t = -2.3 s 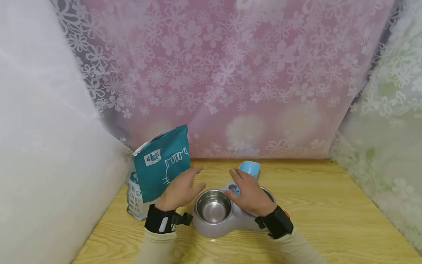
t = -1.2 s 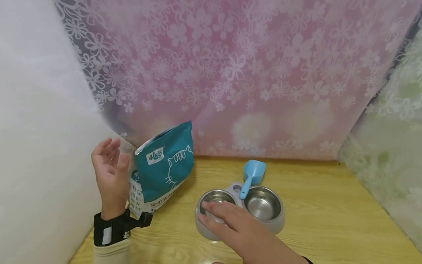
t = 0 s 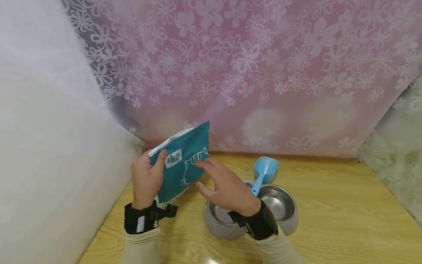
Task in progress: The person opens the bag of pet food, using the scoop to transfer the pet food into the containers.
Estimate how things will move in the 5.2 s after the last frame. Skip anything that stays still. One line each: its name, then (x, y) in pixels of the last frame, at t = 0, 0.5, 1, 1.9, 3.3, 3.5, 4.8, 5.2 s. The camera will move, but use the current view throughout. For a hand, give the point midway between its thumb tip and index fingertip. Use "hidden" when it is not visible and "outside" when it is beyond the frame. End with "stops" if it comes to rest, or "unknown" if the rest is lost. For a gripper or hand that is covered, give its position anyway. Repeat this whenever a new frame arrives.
teal and white pet food bag: (178, 164) (184, 169) (187, 169) (188, 169) (188, 178) (188, 179) (201, 176) (199, 179)
left hand: (169, 152) (183, 162) (195, 174) (201, 181) (214, 184) (214, 184) (195, 159) (197, 166)
right hand: (198, 175) (200, 172) (205, 174) (207, 179) (220, 190) (220, 190) (235, 195) (232, 167)

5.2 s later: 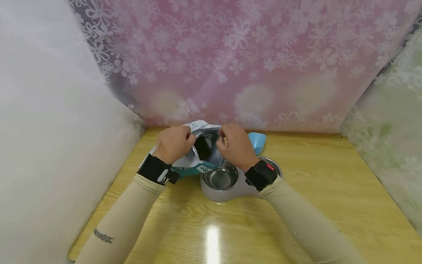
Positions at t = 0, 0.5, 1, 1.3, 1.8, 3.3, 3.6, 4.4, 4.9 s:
teal and white pet food bag: (193, 150) (181, 150) (183, 148) (185, 147) (189, 145) (188, 142) (181, 142) (178, 145) (177, 143)
light blue plastic scoop: (257, 143) (257, 143) (257, 143) (257, 143) (257, 143) (251, 141) (244, 142) (252, 138) (243, 130)
left hand: (190, 139) (199, 138) (205, 142) (204, 142) (202, 144) (198, 140) (204, 153) (198, 151) (183, 152)
right hand: (222, 140) (209, 139) (213, 150) (212, 145) (213, 142) (251, 155) (255, 153) (273, 142) (274, 136)

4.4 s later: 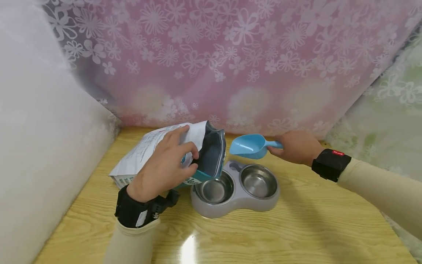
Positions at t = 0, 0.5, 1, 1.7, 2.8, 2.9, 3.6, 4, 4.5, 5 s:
teal and white pet food bag: (171, 154) (171, 152) (165, 145) (168, 148) (161, 151) (160, 152) (158, 149) (157, 150) (160, 150) (160, 151)
light blue plastic scoop: (254, 146) (251, 137) (238, 127) (193, 145) (191, 159) stops
left hand: (197, 162) (179, 163) (160, 147) (166, 152) (173, 155) stops
right hand: (275, 150) (284, 145) (270, 133) (213, 146) (203, 160) (203, 160) (201, 160) (202, 160) (203, 161) (202, 164)

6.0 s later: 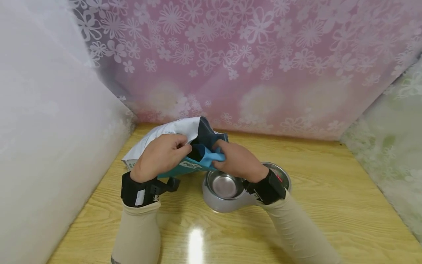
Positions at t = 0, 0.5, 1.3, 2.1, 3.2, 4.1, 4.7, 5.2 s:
light blue plastic scoop: (205, 155) (208, 156) (207, 158) (209, 155) (215, 145) (216, 143) (218, 146) (223, 148)
left hand: (187, 149) (189, 150) (192, 152) (191, 151) (186, 140) (184, 137) stops
right hand: (216, 157) (219, 155) (218, 160) (224, 151) (237, 140) (243, 141) (247, 147) (254, 152)

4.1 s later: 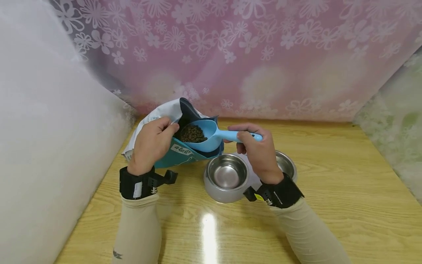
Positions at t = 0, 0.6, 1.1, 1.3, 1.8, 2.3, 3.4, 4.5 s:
light blue plastic scoop: (210, 136) (212, 139) (218, 141) (220, 141) (224, 141) (233, 143) (263, 152) (260, 158)
right hand: (239, 131) (243, 138) (251, 143) (255, 144) (261, 147) (272, 148) (302, 140) (287, 144)

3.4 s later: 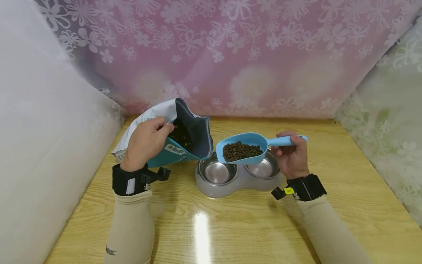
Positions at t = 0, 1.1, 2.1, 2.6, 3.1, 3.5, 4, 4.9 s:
light blue plastic scoop: (251, 147) (249, 153) (247, 154) (247, 154) (249, 151) (248, 150) (243, 156) (249, 143)
right hand: (287, 135) (274, 139) (271, 141) (270, 141) (274, 140) (268, 146) (249, 165) (285, 137)

